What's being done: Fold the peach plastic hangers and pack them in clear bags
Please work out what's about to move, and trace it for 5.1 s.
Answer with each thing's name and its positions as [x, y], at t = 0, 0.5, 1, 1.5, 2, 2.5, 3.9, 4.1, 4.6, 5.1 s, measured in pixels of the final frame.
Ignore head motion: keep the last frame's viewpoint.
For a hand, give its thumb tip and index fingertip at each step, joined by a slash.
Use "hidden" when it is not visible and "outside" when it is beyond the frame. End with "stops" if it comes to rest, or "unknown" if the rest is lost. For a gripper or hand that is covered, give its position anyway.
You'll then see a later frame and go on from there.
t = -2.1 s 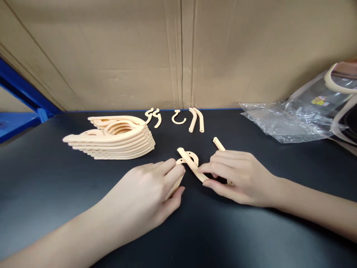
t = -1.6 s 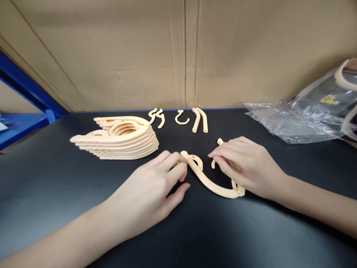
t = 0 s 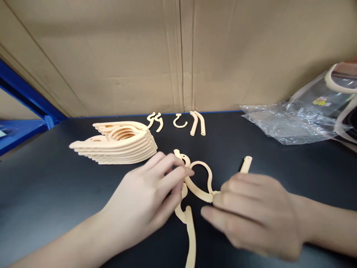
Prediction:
peach folding plastic hanger: [206, 186] [197, 182] [181, 193] [173, 184] [176, 179] [174, 175] [171, 169] [171, 170] [174, 171] [175, 172]
peach notched hanger end piece: [189, 220] [209, 210] [230, 207] [235, 162] [228, 167] [225, 166] [216, 183] [216, 184] [217, 189] [217, 192]
left hand: [180, 182]/[194, 181] [179, 172]/[185, 163] [165, 172]/[168, 176] [169, 168]/[180, 164] [198, 198]/[202, 186] [196, 195]/[187, 197] [194, 190]/[207, 182] [195, 191]/[208, 183] stops
right hand: [216, 219]/[201, 211] [210, 243]/[227, 227] [234, 194]/[241, 205] [241, 156]/[247, 162] [222, 172]/[223, 170] [221, 167]/[228, 173] [216, 187]/[225, 198] [217, 190]/[224, 198] [216, 195]/[225, 194] [217, 198]/[224, 191]

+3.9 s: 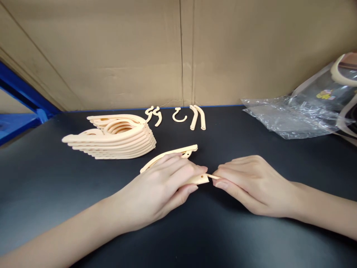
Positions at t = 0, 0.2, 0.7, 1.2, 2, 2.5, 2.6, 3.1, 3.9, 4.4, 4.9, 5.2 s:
peach folding plastic hanger: [170, 164] [170, 164] [173, 166] [174, 166] [181, 174] [184, 194] [184, 197] [187, 194] [181, 205] [188, 190] [202, 177] [209, 179]
peach notched hanger end piece: [216, 178] [216, 179] [217, 183] [217, 187] [224, 194] [208, 188] [204, 192] [207, 185] [205, 214] [207, 205] [211, 173] [217, 174]
left hand: [194, 185]/[207, 177] [194, 185]/[208, 178] [194, 187]/[208, 178] [194, 188]/[209, 179] [194, 189]/[202, 169] [181, 168]/[195, 166] [179, 166]/[193, 166] [192, 189]/[200, 165] [182, 164]/[186, 163] [181, 166]/[187, 161] [176, 168]/[193, 160] [185, 179]/[199, 164]
right hand: [216, 182]/[225, 192] [217, 185]/[224, 193] [216, 189]/[225, 189] [217, 193]/[224, 186] [222, 196]/[223, 189] [225, 217]/[216, 216] [226, 223]/[213, 218] [224, 208]/[222, 212] [225, 260]/[232, 249] [234, 214]/[209, 224] [221, 159]/[212, 162] [220, 158]/[217, 159]

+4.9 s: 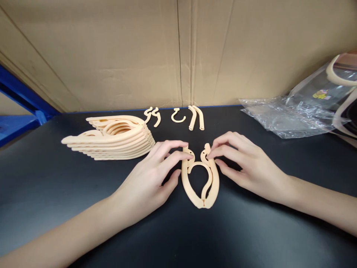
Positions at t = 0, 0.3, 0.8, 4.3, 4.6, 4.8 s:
peach folding plastic hanger: [201, 177] [207, 179] [200, 185] [104, 128] stops
left hand: [175, 168]/[192, 160] [184, 178]/[198, 164] [198, 209]/[202, 160] unknown
right hand: [219, 159]/[210, 162] [218, 158]/[215, 159] [212, 197]/[194, 172] [212, 159]/[207, 150] stops

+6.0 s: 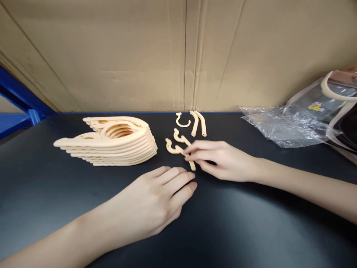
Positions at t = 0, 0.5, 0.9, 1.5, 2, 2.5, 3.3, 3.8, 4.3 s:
peach notched hanger end piece: [182, 152] [198, 183] [194, 177] [197, 178] [192, 190] [183, 187] [174, 169] hidden hidden
peach notched hanger end piece: [186, 141] [197, 164] [197, 164] [203, 167] [201, 178] [198, 178] [189, 178] hidden hidden
peach plastic hanger hook: [182, 121] [182, 121] [179, 141] [179, 142] [179, 142] [179, 142] [191, 119] [241, 125] [250, 122]
curved peach hanger arm: [196, 123] [196, 123] [207, 151] [223, 151] [225, 149] [227, 146] [228, 150] stops
curved peach hanger arm: [202, 123] [199, 116] [209, 144] [224, 146] [225, 145] [226, 142] [229, 145] stops
left hand: [186, 198]/[197, 184] [185, 191]/[196, 180] [184, 185]/[194, 173] [186, 189]/[201, 174] [184, 189]/[199, 176] [178, 182]/[196, 174] [172, 176]/[186, 174] [210, 166]/[210, 155] [207, 153]/[202, 151]
right hand: [197, 157]/[184, 159] [190, 131]/[193, 122] [229, 158]/[210, 157] [235, 155]/[223, 148] [232, 152]/[218, 144] [232, 153]/[221, 143] [196, 131]/[200, 136] [235, 140]/[236, 142] [241, 137]/[239, 140]

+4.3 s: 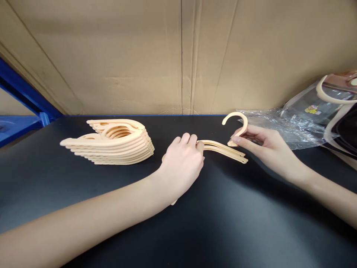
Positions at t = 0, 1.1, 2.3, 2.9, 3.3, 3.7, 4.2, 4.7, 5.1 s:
peach plastic hanger hook: [238, 125] [194, 151] [195, 157] [197, 156] [198, 155] [186, 149] [173, 150] [173, 151] [180, 158]
curved peach hanger arm: [222, 151] [172, 172] [165, 176] [163, 174] [161, 175] [173, 183] [155, 198] [154, 199] [155, 205]
curved peach hanger arm: [223, 147] [223, 147] [223, 147] [223, 147] [223, 147] [220, 145] [204, 152] [203, 175] [203, 181]
left hand: [201, 155]/[197, 152] [181, 162]/[185, 174] [188, 186]/[190, 181] [185, 183]/[186, 180] [185, 182]/[187, 176] [181, 181]/[187, 174] [181, 169]/[181, 180] [179, 163]/[188, 170] [183, 171]/[191, 183]
right hand: [231, 139]/[231, 142] [194, 162]/[195, 159] [196, 169]/[191, 156] [195, 171]/[196, 158] [193, 169]/[198, 157] [209, 143]/[209, 138] [205, 156]/[199, 157] [196, 179]/[200, 177] [194, 186]/[200, 179]

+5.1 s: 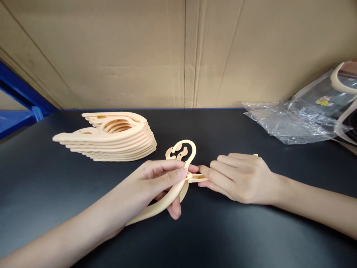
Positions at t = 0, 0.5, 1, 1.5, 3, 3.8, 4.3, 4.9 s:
peach notched hanger end piece: [185, 173] [185, 173] [185, 173] [185, 173] [187, 171] [184, 184] [179, 193] [184, 200]
peach plastic hanger hook: [188, 153] [188, 151] [190, 149] [198, 158] [213, 144] [214, 145] [214, 145] [221, 144]
curved peach hanger arm: [162, 205] [167, 202] [175, 192] [144, 196] [206, 138] [214, 139] [215, 140] [220, 136]
curved peach hanger arm: [209, 176] [208, 184] [208, 181] [212, 180] [217, 171] [215, 174] stops
left hand: [191, 167]/[199, 180] [194, 176]/[198, 190] [191, 174]/[194, 196] [189, 190]/[181, 203] [187, 182]/[190, 168] [175, 180]/[190, 165] [195, 190]/[184, 181] [199, 200]/[185, 199]
right hand: [201, 182]/[207, 175] [203, 192]/[204, 176] [202, 186]/[209, 179] [200, 189]/[209, 175] [223, 141]/[212, 146] [219, 176]/[214, 174] [222, 179]/[218, 181] [221, 180]/[215, 182]

